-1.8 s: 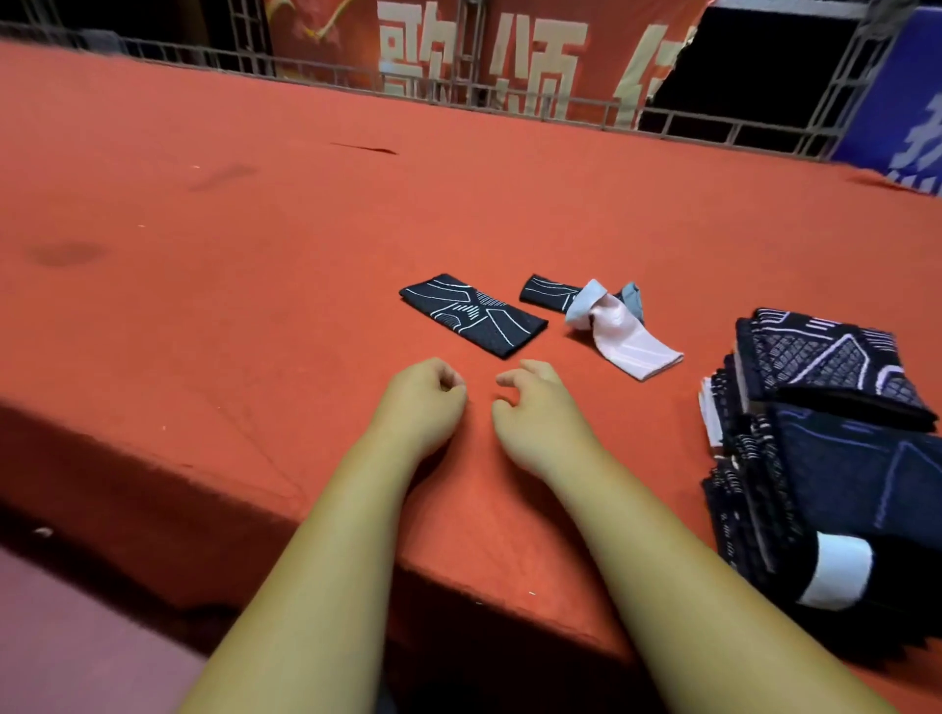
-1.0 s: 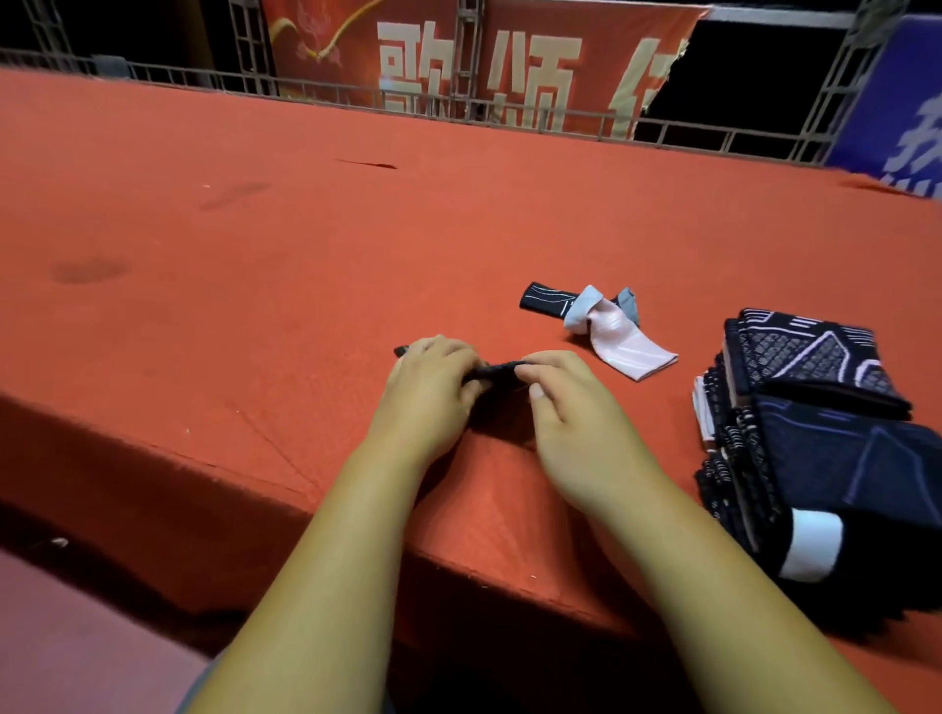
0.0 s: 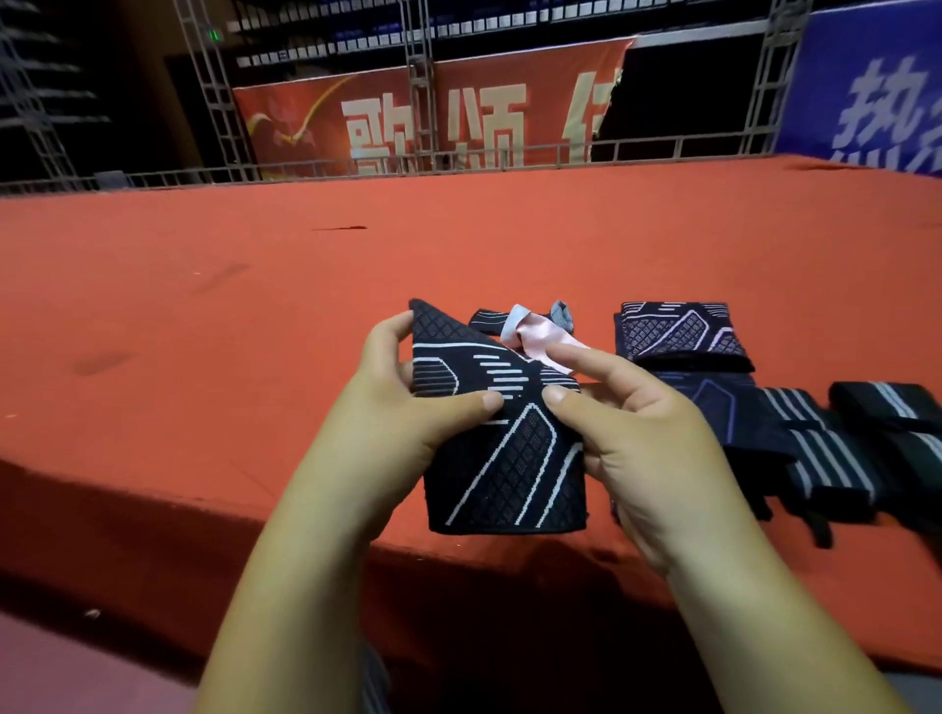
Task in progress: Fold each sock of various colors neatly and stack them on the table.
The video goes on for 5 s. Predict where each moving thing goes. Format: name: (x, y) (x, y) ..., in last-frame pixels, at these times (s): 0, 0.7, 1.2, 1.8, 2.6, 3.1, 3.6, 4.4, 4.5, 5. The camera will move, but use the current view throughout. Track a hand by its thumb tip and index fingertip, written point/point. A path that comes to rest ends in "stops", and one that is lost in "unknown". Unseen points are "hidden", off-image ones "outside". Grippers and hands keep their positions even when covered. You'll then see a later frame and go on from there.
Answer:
wide black patterned sock: (500, 427) (499, 442) (497, 429) (497, 412) (502, 429) (504, 455) (519, 405) (679, 398) (684, 407) (729, 404)
left hand: (498, 408)/(433, 317) (484, 412)/(491, 378) (476, 398)/(483, 369) (473, 392)/(482, 358) (473, 376)/(471, 382) (469, 376)/(464, 387) (485, 389)/(447, 336) (648, 398)/(645, 369) (653, 408)/(649, 376) (598, 346)/(606, 359)
right hand: (549, 398)/(548, 351) (544, 405)/(539, 367) (539, 401)/(534, 383) (547, 395)/(543, 378) (546, 394)/(541, 389) (553, 396)/(546, 393) (545, 393)/(553, 332) (754, 396)/(711, 389) (751, 404)/(714, 406) (735, 349)/(711, 343)

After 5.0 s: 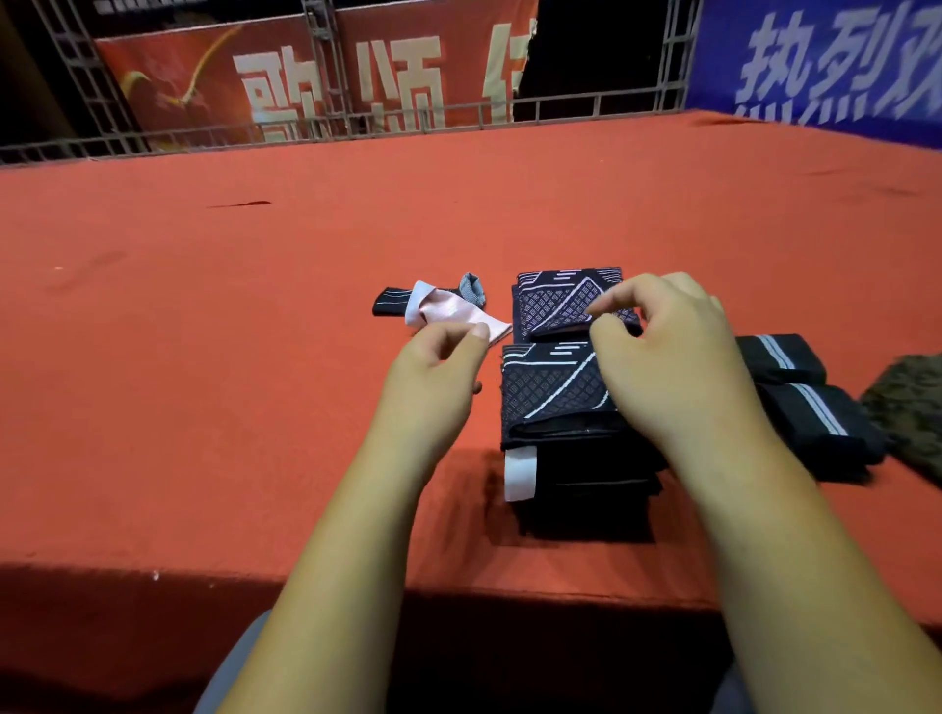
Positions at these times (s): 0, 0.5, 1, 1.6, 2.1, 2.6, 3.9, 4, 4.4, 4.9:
pink sock: (452, 309) (452, 309) (450, 320) (423, 356) (428, 368) (440, 382) (378, 430) (376, 428) (376, 440) (410, 470)
left hand: (477, 329)/(488, 341) (484, 372)/(491, 357) (468, 366)/(472, 343) (377, 256)/(363, 223) (339, 311)/(353, 304) (362, 415)/(345, 398) (282, 359)/(265, 357) (279, 355)/(264, 347) (254, 387)/(276, 331) (325, 390)/(325, 387)
right hand: (613, 322)/(589, 317) (551, 317)/(531, 320) (548, 327)/(527, 335) (473, 337)/(463, 238) (446, 327)/(431, 319) (467, 322)/(453, 340) (396, 395)/(431, 445) (390, 392)/(412, 449) (423, 404)/(456, 417) (434, 356)/(405, 385)

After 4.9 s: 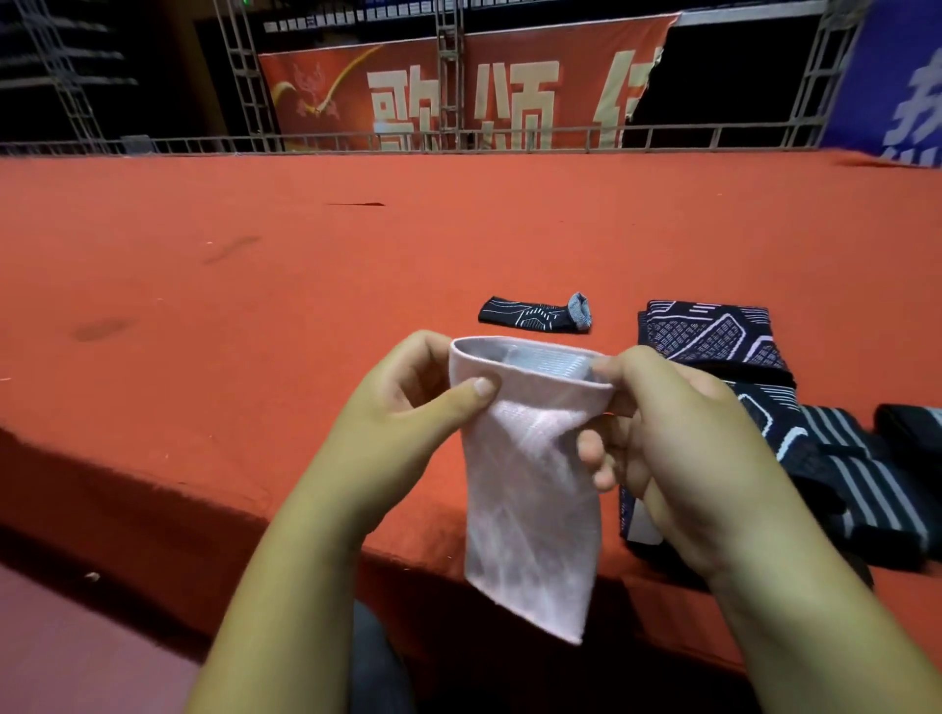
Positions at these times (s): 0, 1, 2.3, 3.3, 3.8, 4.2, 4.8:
pink sock: (531, 478) (495, 471) (500, 430) (743, 274) (710, 321) (701, 330) (701, 330)
left hand: (484, 384)/(477, 382) (436, 334)/(454, 379) (489, 386)/(488, 353) (688, 258)/(651, 256) (639, 290)/(616, 294) (571, 325)/(585, 312) (593, 314)/(585, 336)
right hand: (596, 369)/(571, 393) (537, 399)/(526, 412) (548, 385)/(540, 369) (771, 244)/(773, 243) (732, 297)/(752, 293) (669, 262)/(653, 274) (655, 268)/(635, 281)

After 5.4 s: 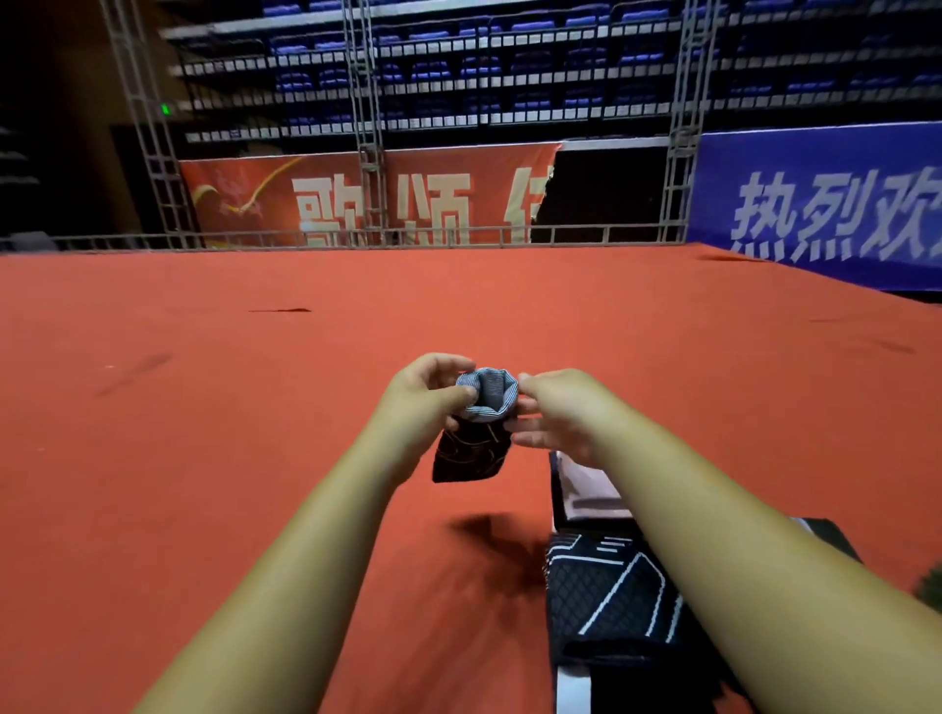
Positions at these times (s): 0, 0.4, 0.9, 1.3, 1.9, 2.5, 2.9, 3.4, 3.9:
narrow black patterned sock with gray lining: (475, 427) (443, 475) (428, 502) (431, 539) (432, 630) (413, 687) (422, 684) (416, 681) (409, 685)
left hand: (468, 397)/(471, 374) (373, 407)/(425, 382) (357, 406)/(379, 392) (404, 427)/(426, 417) (388, 535)/(371, 486) (396, 642)/(407, 587) (399, 643)/(405, 600) (389, 630)/(395, 622) (376, 605)/(372, 587)
right hand: (513, 380)/(501, 393) (479, 424)/(470, 413) (477, 407)/(463, 413) (489, 382)/(506, 412) (484, 468)/(471, 490) (444, 609)/(440, 579) (450, 632)/(443, 598) (451, 623)/(446, 608) (444, 630)/(464, 591)

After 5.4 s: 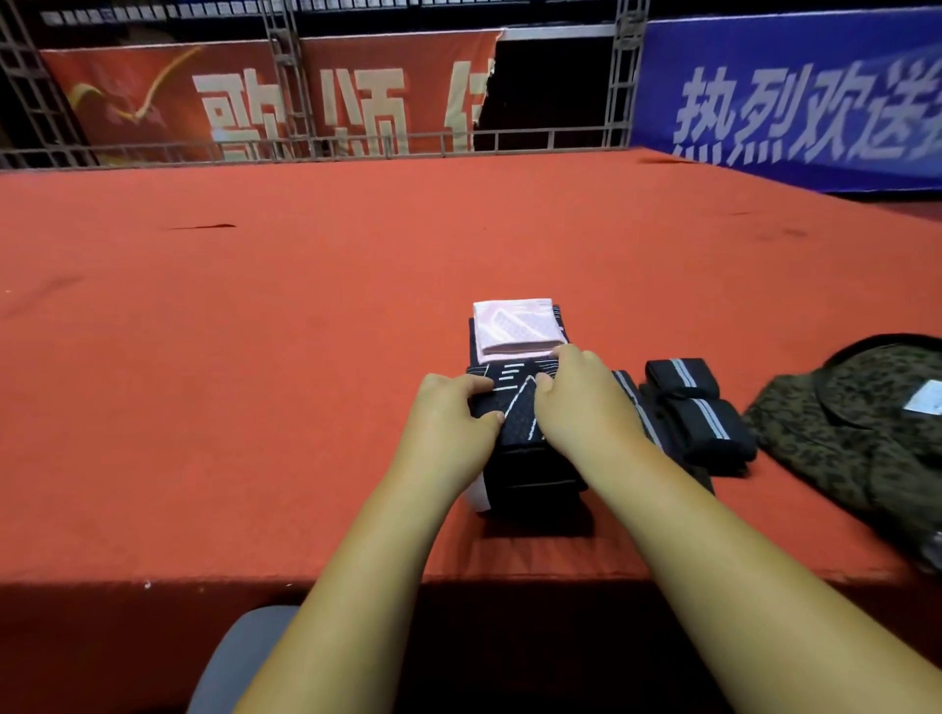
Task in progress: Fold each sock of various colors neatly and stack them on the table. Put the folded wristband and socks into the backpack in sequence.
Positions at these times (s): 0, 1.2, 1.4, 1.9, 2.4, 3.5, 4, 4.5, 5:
olive leopard-print backpack: (861, 434) (861, 434) (861, 434) (882, 438) (907, 447) (847, 406) (847, 397) (911, 402) (899, 406)
left hand: (496, 415)/(492, 380) (785, 465)/(803, 475) (902, 514)/(892, 477) outside outside (820, 402)/(805, 406) (810, 393)/(811, 350) (794, 347)/(815, 361) (658, 404)/(664, 415)
right hand: (544, 370)/(558, 360) (871, 432)/(828, 416) outside/(937, 441) outside outside outside/(930, 355) (938, 417)/(929, 396) (871, 385)/(835, 380) (762, 416)/(739, 426)

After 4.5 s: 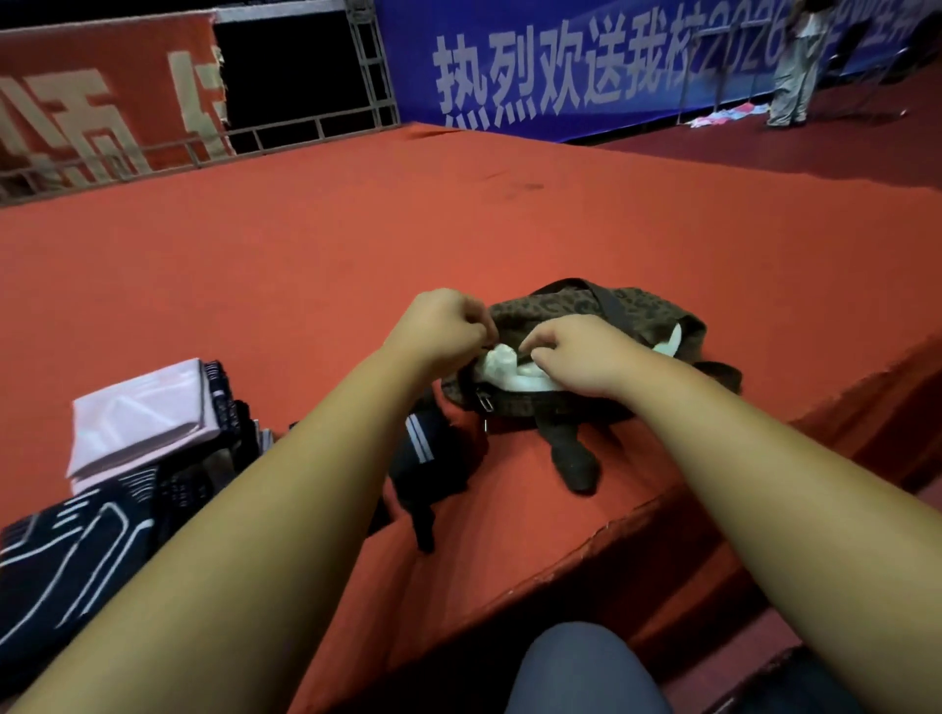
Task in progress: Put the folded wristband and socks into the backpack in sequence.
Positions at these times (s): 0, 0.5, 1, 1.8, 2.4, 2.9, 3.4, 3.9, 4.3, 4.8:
narrow black patterned sock with gray lining: (74, 567) (74, 567) (74, 567) (113, 564) (143, 574) (241, 437) (561, 335) (593, 299) (549, 369) hidden
bundle of folded dark socks: (96, 581) (96, 581) (96, 581) (206, 547) (216, 551) (307, 435) (559, 353) (579, 318) (544, 383) (530, 356)
olive leopard-print backpack: (589, 350) (575, 362) (575, 362) (575, 362) (575, 362) (575, 362) (575, 362) (564, 378) (562, 341) (568, 336)
left hand: (469, 336)/(493, 343) (327, 462)/(344, 469) (21, 509)/(75, 445) (36, 603)/(68, 583) (54, 593)/(26, 529) (191, 453)/(213, 428) (474, 306)/(477, 363) (473, 355)/(478, 359) (463, 285)/(467, 336) (484, 258)/(497, 299)
right hand: (545, 352)/(522, 352) (437, 434)/(428, 449) (227, 468)/(218, 495) (163, 545)/(170, 542) (195, 549)/(192, 548) (246, 422)/(240, 440) (551, 312)/(542, 328) (587, 288)/(571, 305) (534, 354)/(525, 352) (500, 324)/(503, 337)

